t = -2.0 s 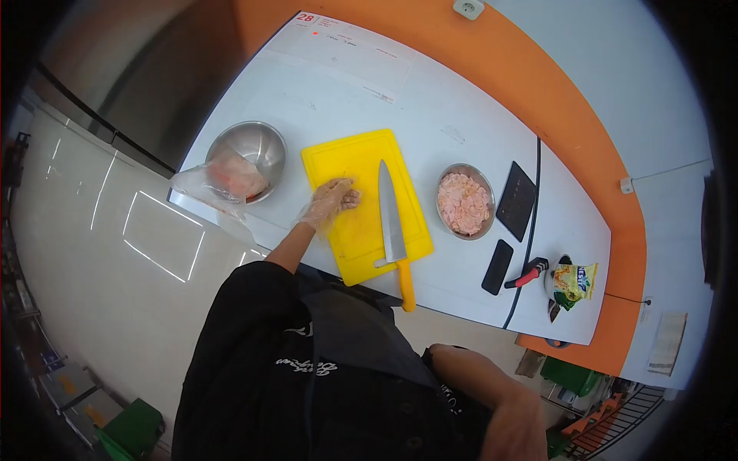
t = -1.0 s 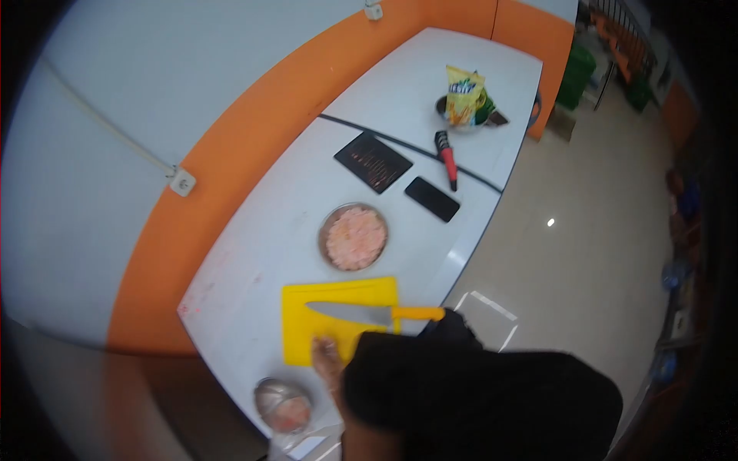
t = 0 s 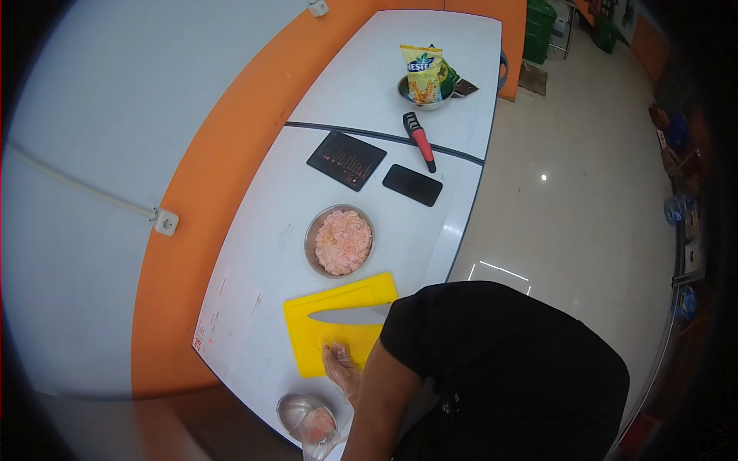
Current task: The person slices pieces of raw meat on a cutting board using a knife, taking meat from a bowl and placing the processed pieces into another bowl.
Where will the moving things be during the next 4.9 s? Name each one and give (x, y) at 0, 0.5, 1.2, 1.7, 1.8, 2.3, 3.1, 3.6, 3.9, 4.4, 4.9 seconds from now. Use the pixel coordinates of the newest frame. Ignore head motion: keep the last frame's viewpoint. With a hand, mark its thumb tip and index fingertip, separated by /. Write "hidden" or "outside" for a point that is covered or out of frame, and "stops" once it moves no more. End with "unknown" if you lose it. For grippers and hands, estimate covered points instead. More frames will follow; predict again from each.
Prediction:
left hand: (326, 352)/(328, 345) (323, 351)/(325, 345) (321, 350)/(326, 344) (321, 348)/(328, 342) (320, 349)/(327, 343) (325, 352)/(330, 344) (316, 448)/(314, 447) (318, 414)/(319, 414) (318, 416)/(317, 416) (322, 422)/(317, 419) (316, 433)/(311, 432)
right hand: outside outside (387, 440)/(366, 443) outside outside outside (443, 332)/(453, 334) (484, 324)/(489, 323) (447, 324)/(459, 319) (332, 421)/(340, 419) (329, 418)/(335, 421)

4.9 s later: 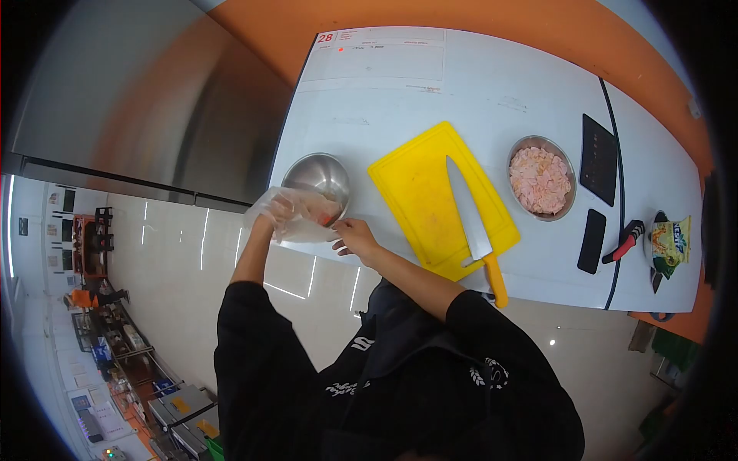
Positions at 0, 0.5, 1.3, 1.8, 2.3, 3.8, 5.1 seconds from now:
chef's knife with yellow handle: (475, 232) (475, 232) (475, 232) (475, 232) (488, 239) (470, 229) (464, 231)
large piece of raw chicken skin: hidden hidden (344, 170) (433, 197) (433, 198) (417, 181) (438, 191)
clear plastic bag of raw meat: (299, 214) (292, 199) (307, 208) stops
left hand: (306, 215)/(303, 210) (280, 207)/(273, 206) (331, 141)/(338, 160) (433, 190)/(427, 189) (435, 197)/(436, 203) (405, 168)/(402, 159) (429, 172)/(436, 172)
right hand: (334, 225)/(331, 230) (313, 238)/(326, 205) (487, 325)/(489, 325) (499, 296)/(510, 290) (491, 282)/(501, 272) (478, 271)/(488, 259) (473, 273)/(481, 263)

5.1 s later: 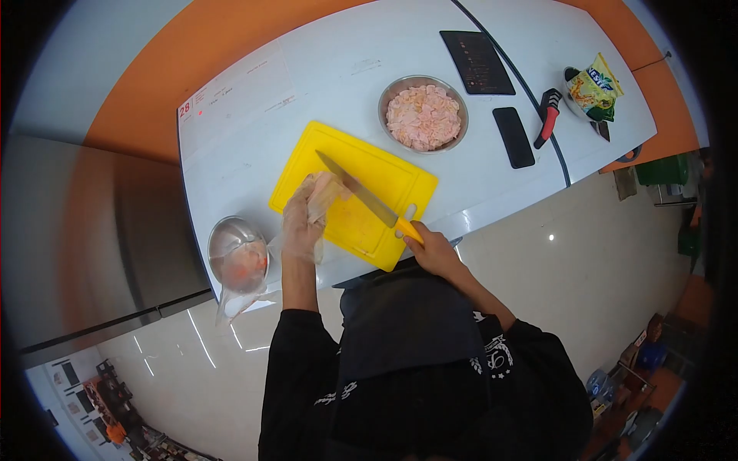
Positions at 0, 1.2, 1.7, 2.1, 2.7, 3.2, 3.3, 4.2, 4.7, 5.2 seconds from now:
chef's knife with yellow handle: (377, 206) (419, 202) (421, 204) (425, 189) (377, 212) (382, 211) (383, 212) (384, 218) (382, 216) (426, 184)
large piece of raw chicken skin: (326, 189) (362, 194) (364, 196) (348, 159) (335, 190) (329, 187) (329, 188) (333, 205) (323, 202) (358, 176)
left hand: (307, 179)/(315, 174) (366, 182)/(366, 167) (364, 177)/(358, 171) (343, 151)/(332, 138) (316, 197)/(307, 192) (300, 184)/(304, 183) (296, 188)/(300, 185) (317, 218)/(313, 226) (290, 192)/(297, 189) (367, 177)/(353, 156)
right hand: (407, 238)/(411, 225) (443, 239)/(446, 228) (447, 244)/(450, 232) (448, 237)/(448, 224) (412, 243)/(414, 227) (417, 243)/(418, 226) (417, 244)/(418, 227) (417, 250)/(417, 232) (417, 249)/(416, 233) (447, 238)/(447, 218)

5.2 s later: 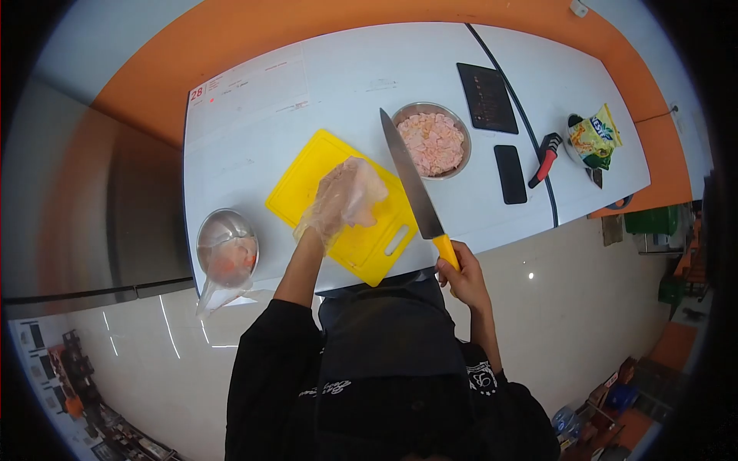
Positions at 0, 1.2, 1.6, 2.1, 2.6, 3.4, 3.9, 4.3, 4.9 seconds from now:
chef's knife with yellow handle: (423, 207) (392, 218) (379, 215) (321, 191) (325, 192) (396, 269) (397, 270) (398, 269) (416, 272)
large piece of raw chicken skin: (361, 190) (335, 196) (339, 197) (332, 190) (334, 192) (348, 200) (349, 200) (354, 198) (360, 203)
small cut piece of chicken skin: hidden hidden hidden hidden hidden hidden (321, 211) (295, 204) (302, 200)
left hand: (369, 192)/(359, 170) (373, 220)/(370, 215) (344, 218)/(340, 212) (309, 191)/(304, 190) (307, 186)/(301, 190) (317, 190)/(307, 194) (314, 207)/(315, 217) (295, 192)/(285, 183) (370, 207)/(370, 193)
right hand: (437, 261)/(438, 242) (414, 251)/(415, 233) (390, 236)/(397, 228) (335, 205)/(344, 205) (344, 212)/(348, 210) (420, 298)/(426, 300) (420, 301)/(427, 304) (419, 298)/(426, 301) (434, 303)/(436, 305)

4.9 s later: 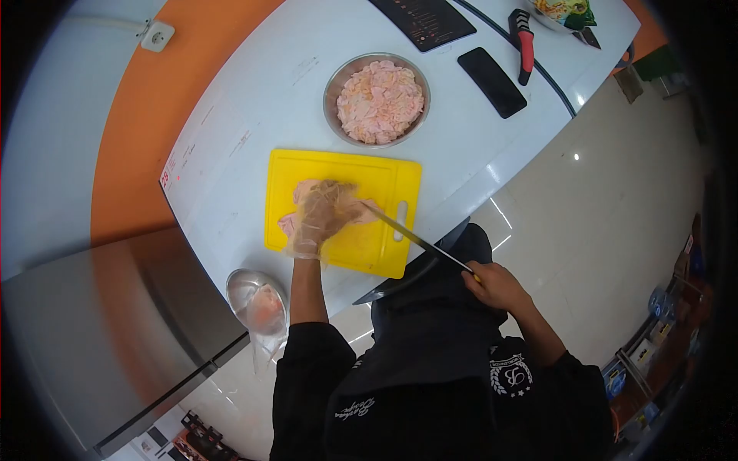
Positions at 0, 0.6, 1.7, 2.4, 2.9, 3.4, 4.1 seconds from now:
chef's knife with yellow handle: (432, 249) (439, 224) (387, 198) (381, 195) (374, 202) (376, 222) (403, 264)
large piece of raw chicken skin: (344, 203) (323, 197) (333, 201) (328, 196) (327, 197) (345, 200) (343, 204)
left hand: (353, 204)/(346, 189) (383, 205)/(381, 186) (386, 212)/(381, 209) (356, 200)/(349, 197) (356, 200)/(350, 198) (333, 200)/(327, 193) (330, 192)/(324, 193)
right hand: (464, 276)/(470, 275) (469, 254)/(476, 257) (412, 221)/(422, 220) (399, 224)/(408, 222) (397, 238)/(403, 233) (393, 255)/(403, 252) (420, 299)/(432, 300)

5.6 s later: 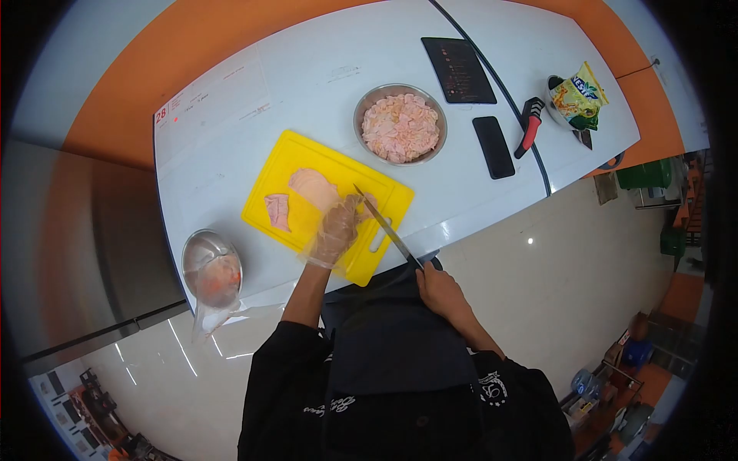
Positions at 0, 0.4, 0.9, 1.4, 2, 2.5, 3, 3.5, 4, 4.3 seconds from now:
chef's knife with yellow handle: (401, 244) (400, 243) (396, 233) (388, 238) (376, 250) (378, 259) (357, 239) (358, 236) (349, 230) (348, 228)
left hand: (357, 215)/(360, 201) (342, 237)/(349, 223) (356, 247)/(367, 234) (347, 214)/(346, 209) (341, 221)/(341, 213) (333, 239)/(332, 233) (331, 220)/(331, 214) (335, 219)/(331, 211) (337, 211)/(332, 210) (336, 211)/(332, 209)
right hand: (418, 272)/(427, 276) (417, 270)/(427, 274) (414, 258)/(425, 262) (405, 267)/(414, 270) (388, 280)/(396, 282) (388, 289)/(396, 293) (366, 272)/(373, 275) (364, 268)/(373, 270) (350, 260)/(358, 265) (347, 259)/(355, 264)

